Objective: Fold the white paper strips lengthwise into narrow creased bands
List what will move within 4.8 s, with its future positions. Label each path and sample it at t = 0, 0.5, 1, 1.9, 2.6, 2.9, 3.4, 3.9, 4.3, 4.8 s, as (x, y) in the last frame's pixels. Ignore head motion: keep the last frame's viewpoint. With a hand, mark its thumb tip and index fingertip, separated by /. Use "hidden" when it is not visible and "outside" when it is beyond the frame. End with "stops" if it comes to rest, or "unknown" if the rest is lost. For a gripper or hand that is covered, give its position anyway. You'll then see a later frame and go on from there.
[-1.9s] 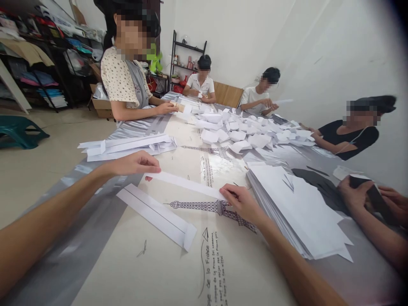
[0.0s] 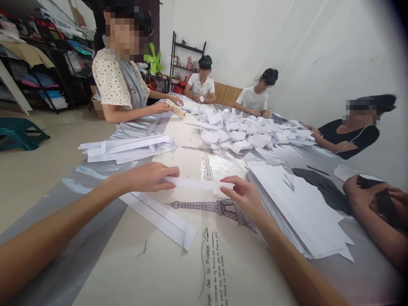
folded white paper strip: (188, 184) (187, 189) (184, 195) (183, 199) (184, 203) (190, 200) (194, 200) (195, 189) stops
folded white paper band with end tab: (157, 214) (157, 214) (157, 214) (157, 214) (160, 217) (175, 211) (179, 196) (180, 194) stops
left hand: (174, 185)/(173, 183) (174, 191)/(167, 191) (175, 193)/(171, 200) (165, 189)/(156, 193) (143, 203)/(143, 199) (167, 211)/(165, 198) (185, 190)/(187, 177) (187, 189)/(189, 173) (187, 190)/(192, 175) (189, 192)/(193, 174)
right hand: (223, 187)/(221, 185) (225, 185)/(222, 190) (221, 189)/(220, 186) (212, 211)/(204, 199) (213, 221)/(200, 203) (209, 219)/(201, 197) (205, 215)/(200, 202) (197, 219)/(190, 198) (194, 219)/(187, 199) (194, 239)/(185, 213)

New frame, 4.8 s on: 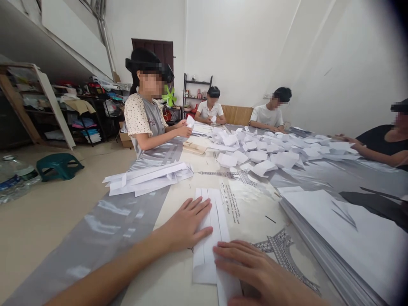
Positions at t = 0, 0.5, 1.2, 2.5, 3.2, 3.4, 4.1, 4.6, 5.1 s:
left hand: (213, 231)/(215, 206) (214, 232)/(215, 207) (215, 231)/(215, 206) (215, 232)/(217, 207) (217, 232)/(216, 208) (216, 231)/(216, 208) (215, 230)/(215, 207) (215, 231)/(215, 207) (214, 222)/(215, 205)
right hand: outside/(212, 264) outside/(216, 301) outside/(219, 293) (229, 285)/(227, 295) (226, 274)/(223, 272) (227, 274)/(224, 272) (225, 268)/(223, 273) (226, 268)/(220, 270) (225, 268)/(226, 270)

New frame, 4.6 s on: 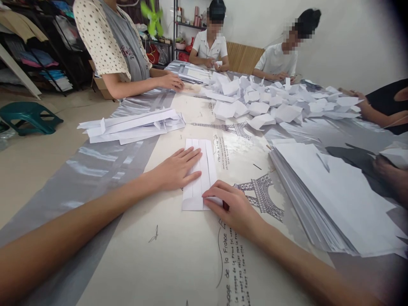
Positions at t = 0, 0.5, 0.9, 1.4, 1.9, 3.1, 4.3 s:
left hand: (201, 174)/(203, 155) (201, 166)/(203, 152) (208, 209)/(204, 209) (201, 215)/(201, 216) (206, 222)/(210, 214) (208, 221)/(210, 214) (204, 219)/(205, 218)
right hand: (209, 200)/(203, 201) (208, 200)/(208, 201) (208, 200)/(208, 200) (207, 200)/(208, 197) (220, 200)/(213, 196) (225, 219)/(216, 219) (223, 217)/(215, 217)

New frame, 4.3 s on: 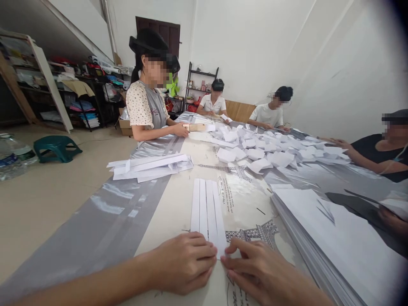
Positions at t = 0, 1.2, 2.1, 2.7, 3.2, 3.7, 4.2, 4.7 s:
left hand: (215, 267)/(215, 267) (206, 273)/(216, 266) (204, 271)/(218, 265) (195, 266)/(217, 272) (203, 268)/(220, 269) (203, 266)/(223, 271) (198, 263)/(215, 270) (200, 258)/(225, 260)
right hand: (234, 267)/(225, 268) (232, 267)/(222, 268) (238, 265)/(244, 284) (239, 264)/(249, 283) (234, 267)/(228, 274) (237, 264)/(250, 282) (229, 257)/(226, 255) (237, 249)/(231, 257)

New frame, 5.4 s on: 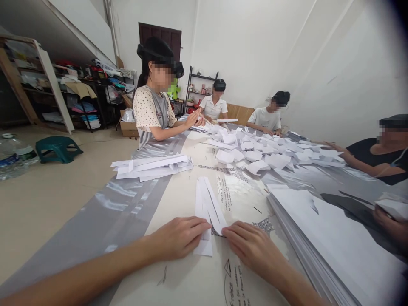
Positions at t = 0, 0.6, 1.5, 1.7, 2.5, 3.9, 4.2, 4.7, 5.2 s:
folded white paper strip: (213, 206) (204, 201) (149, 159) (154, 162) stops
wide white paper sheet: hidden hidden (329, 233) (329, 233) (337, 235) (224, 229) (225, 229) (223, 228) (251, 222)
left hand: (200, 236)/(213, 232) (174, 177)/(187, 201) (128, 164)/(125, 166) (135, 171)/(133, 169) (144, 170)/(141, 155) (149, 177)/(149, 159) (159, 178)/(164, 160) (192, 225)/(206, 212) (193, 224)/(205, 218)
right hand: (233, 234)/(223, 235) (251, 222)/(242, 222) (281, 206)/(284, 194) (286, 215)/(279, 204) (298, 211)/(291, 211) (224, 250)/(207, 248) (225, 250)/(207, 248) (225, 247)/(207, 243) (264, 212)/(255, 219)

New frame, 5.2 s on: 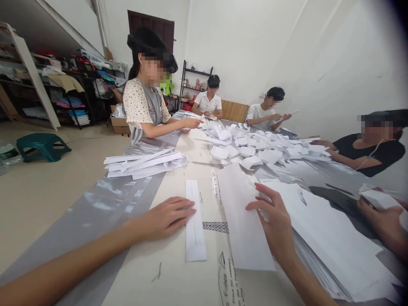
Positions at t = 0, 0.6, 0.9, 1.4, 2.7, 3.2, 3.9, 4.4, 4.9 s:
folded white paper band with end tab: (194, 218) (193, 218) (194, 223) (192, 223) (186, 227) stops
wide white paper sheet: (244, 216) (218, 232) (223, 237) (220, 232) (207, 227) (209, 229) (207, 227) (207, 225) (210, 229)
left hand: (187, 220)/(199, 214) (186, 220)/(199, 211) (188, 224)/(200, 205) (190, 233)/(203, 219) (186, 220)/(188, 221) (188, 223)/(201, 212) (187, 221)/(200, 212) (188, 222)/(202, 209) unknown
right hand: (256, 205)/(248, 213) (220, 238)/(205, 226) (220, 239)/(208, 236) (225, 226)/(224, 208) (218, 248)/(207, 230) (220, 250)/(207, 227) (220, 251)/(200, 232) (224, 253)/(200, 231) (229, 246)/(211, 245)

